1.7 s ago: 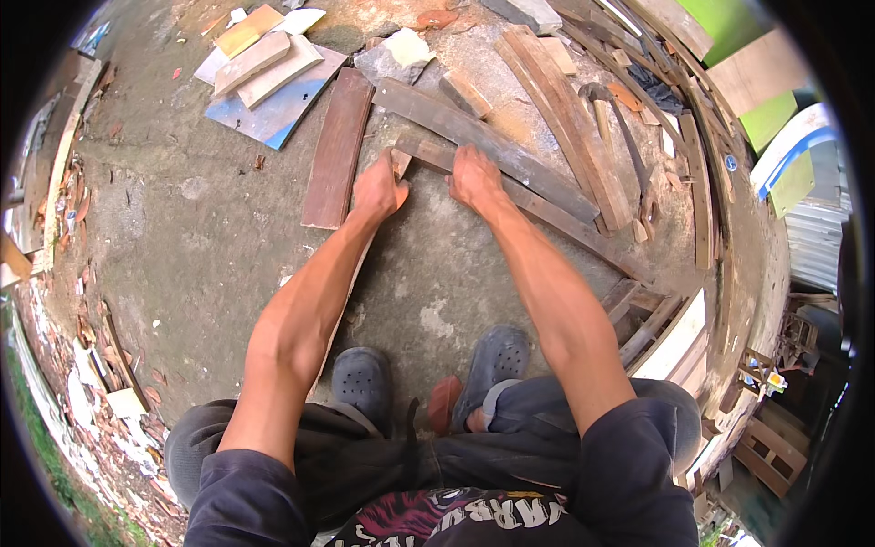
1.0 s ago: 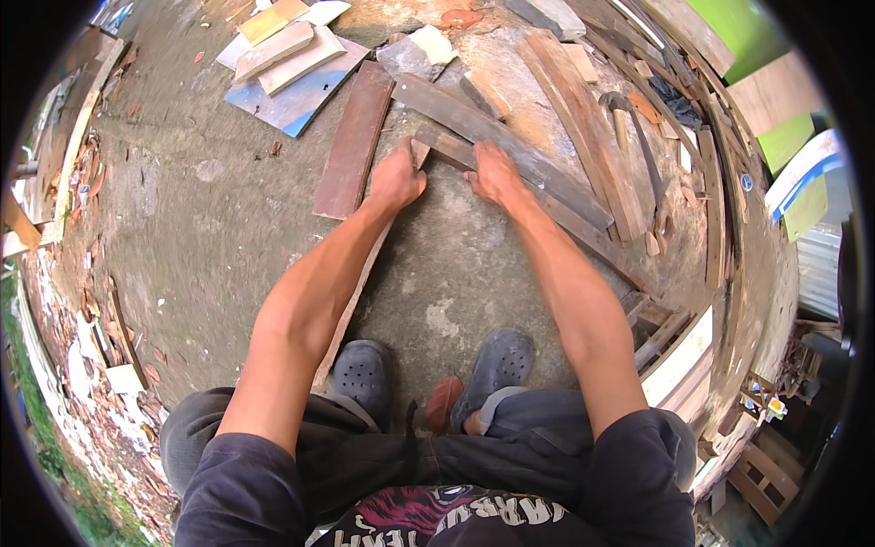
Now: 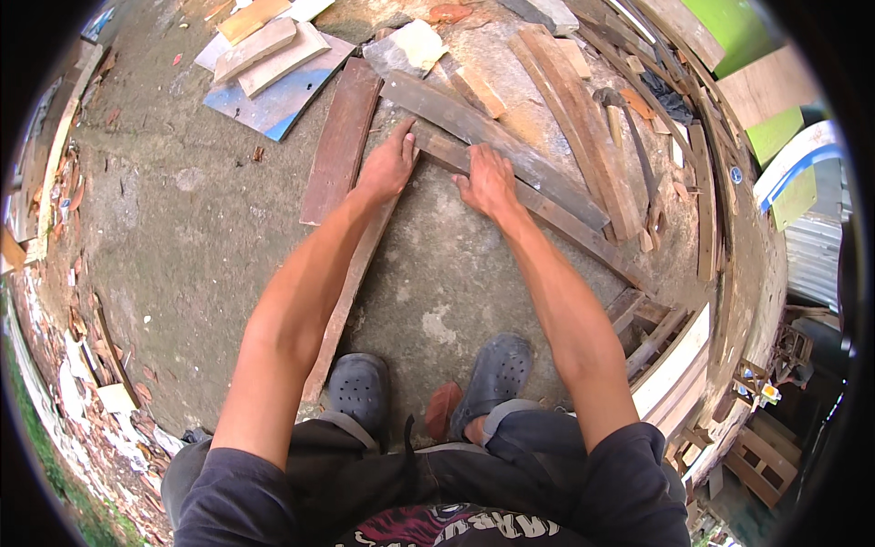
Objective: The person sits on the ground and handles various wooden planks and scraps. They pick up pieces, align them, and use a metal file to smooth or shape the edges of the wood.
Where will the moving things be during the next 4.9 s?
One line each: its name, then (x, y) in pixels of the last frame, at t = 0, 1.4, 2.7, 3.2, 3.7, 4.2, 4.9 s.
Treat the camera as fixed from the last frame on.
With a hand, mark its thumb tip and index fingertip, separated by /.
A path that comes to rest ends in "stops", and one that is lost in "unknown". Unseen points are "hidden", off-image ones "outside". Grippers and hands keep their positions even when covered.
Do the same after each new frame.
left hand: (412, 134)/(410, 119) (419, 152)/(400, 134) (415, 141)/(403, 132) (416, 139)/(406, 137) (417, 139)/(406, 131) (415, 138)/(417, 114) (413, 138)/(416, 122)
right hand: (459, 179)/(472, 154) (459, 176)/(472, 154) (458, 176)/(471, 156) (454, 176)/(470, 152) (429, 187)/(426, 177) (419, 170)/(414, 169) (417, 171)/(408, 167)

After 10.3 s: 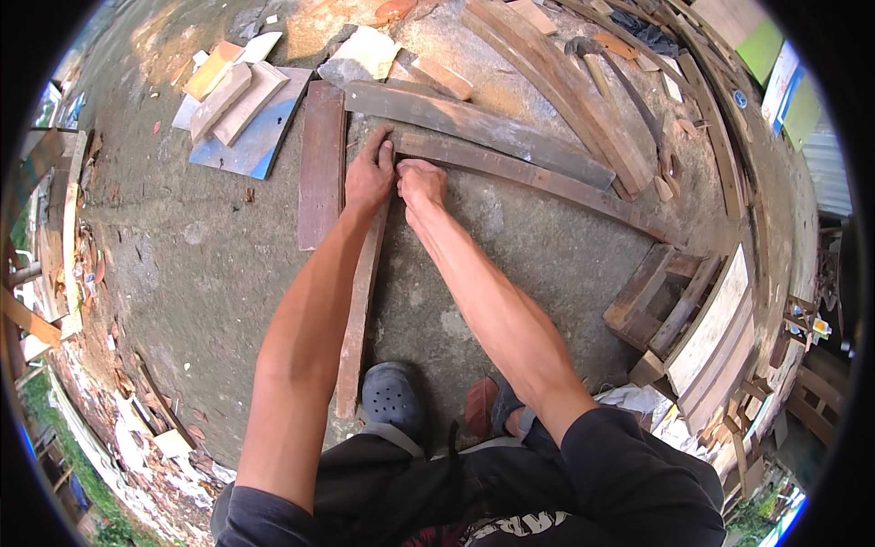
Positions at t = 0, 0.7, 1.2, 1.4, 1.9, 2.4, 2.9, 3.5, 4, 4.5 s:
light brown wooden plank: (366, 264) (369, 265) (378, 260) (382, 254) (365, 323) hidden hidden hidden (379, 258) (372, 262)
right hand: (398, 164)/(393, 162) (404, 173)/(398, 170) (407, 164)/(402, 162) (409, 145)/(406, 141) (438, 161)/(437, 156) (415, 162)/(407, 161) (423, 165)/(419, 160) (418, 158)/(412, 160) (414, 172)/(406, 172) (411, 172)/(403, 178)

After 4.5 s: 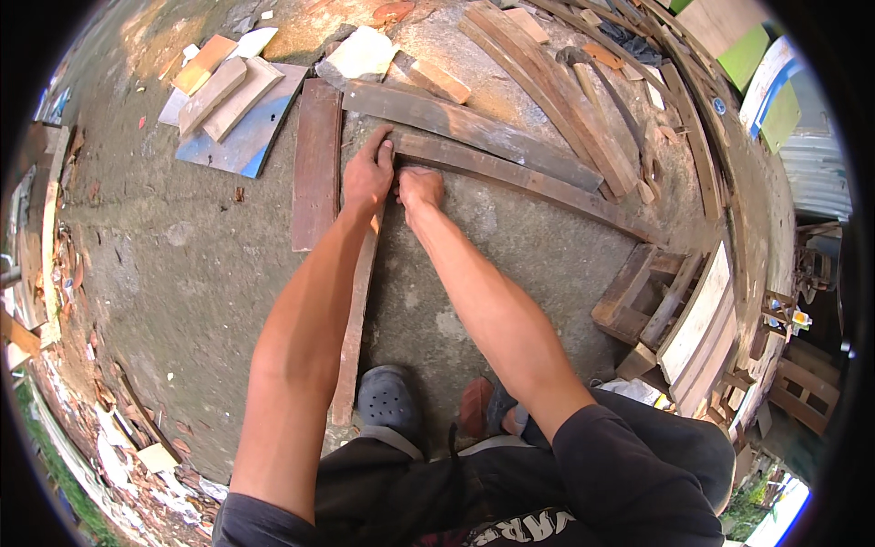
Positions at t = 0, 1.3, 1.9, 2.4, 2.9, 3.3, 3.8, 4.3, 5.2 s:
light brown wooden plank: (365, 264) (375, 262) (365, 258) (369, 258) (366, 266) (382, 253) (357, 296) (354, 290) (351, 280)
left hand: (386, 141)/(387, 126) (382, 165)/(355, 144) (387, 183)/(349, 151) (388, 193)/(344, 154) (387, 200)/(343, 167) (393, 203)/(363, 179) (382, 202)/(347, 189) (377, 202)/(343, 179) (381, 194)/(355, 153)
right hand: (403, 174)/(394, 180) (445, 163)/(454, 145) (447, 141)/(456, 124) (447, 172)/(464, 143) (474, 166)/(479, 143) (480, 186)/(486, 178) (450, 229)/(463, 223) (447, 234)/(453, 227) (447, 237)/(451, 229)

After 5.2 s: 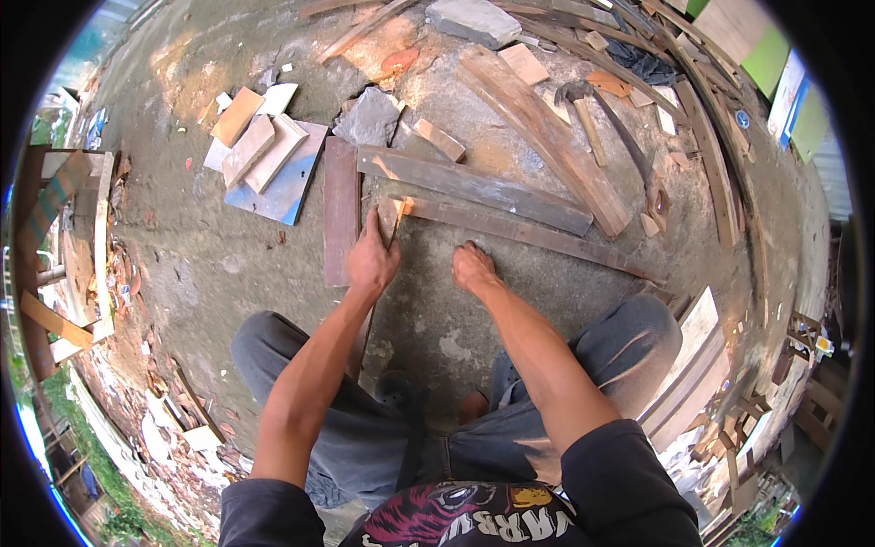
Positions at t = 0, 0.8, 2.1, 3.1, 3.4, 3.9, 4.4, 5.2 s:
small thin metal tool: hidden hidden hidden (434, 220) (425, 217) (414, 218) (457, 211) (450, 214)
left hand: (393, 242)/(371, 208) (401, 233)/(373, 208) (395, 229)/(379, 224) (396, 226)/(381, 220) (395, 225)/(383, 219) (396, 228)/(382, 222) stops
right hand: (455, 271)/(460, 263) (458, 271)/(464, 259) (459, 272)/(465, 261) (433, 224)/(435, 223) (427, 220)/(429, 219) (420, 217)/(419, 223) (452, 214)/(460, 213) (448, 220)/(451, 221)

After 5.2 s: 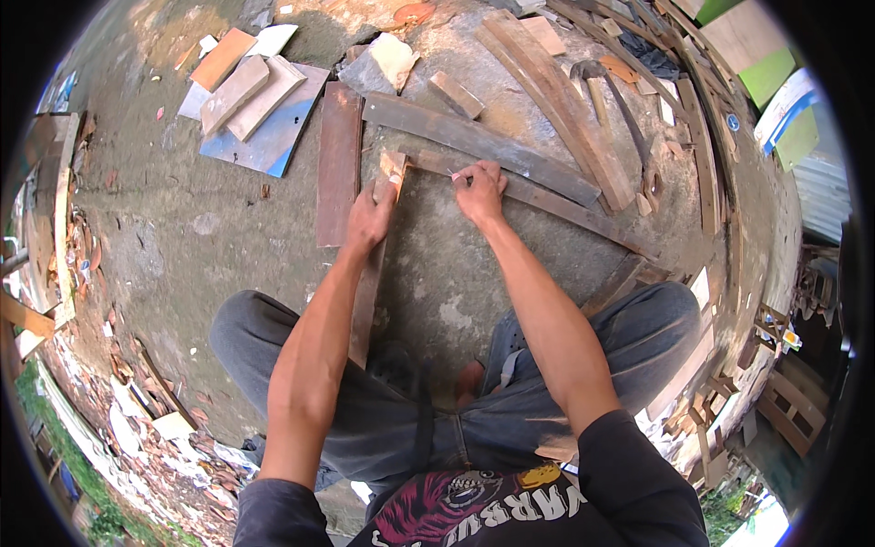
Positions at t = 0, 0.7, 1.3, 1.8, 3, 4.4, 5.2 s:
light brown wooden plank: (372, 271) (378, 271) (378, 271) (378, 270) (384, 285) (383, 273) (383, 272)
right hand: (454, 180)/(457, 181) (457, 177)/(462, 178) (456, 176)/(458, 178) (458, 176)/(462, 175) (472, 189)/(486, 170) (475, 169)/(472, 148) (420, 166)/(419, 173)

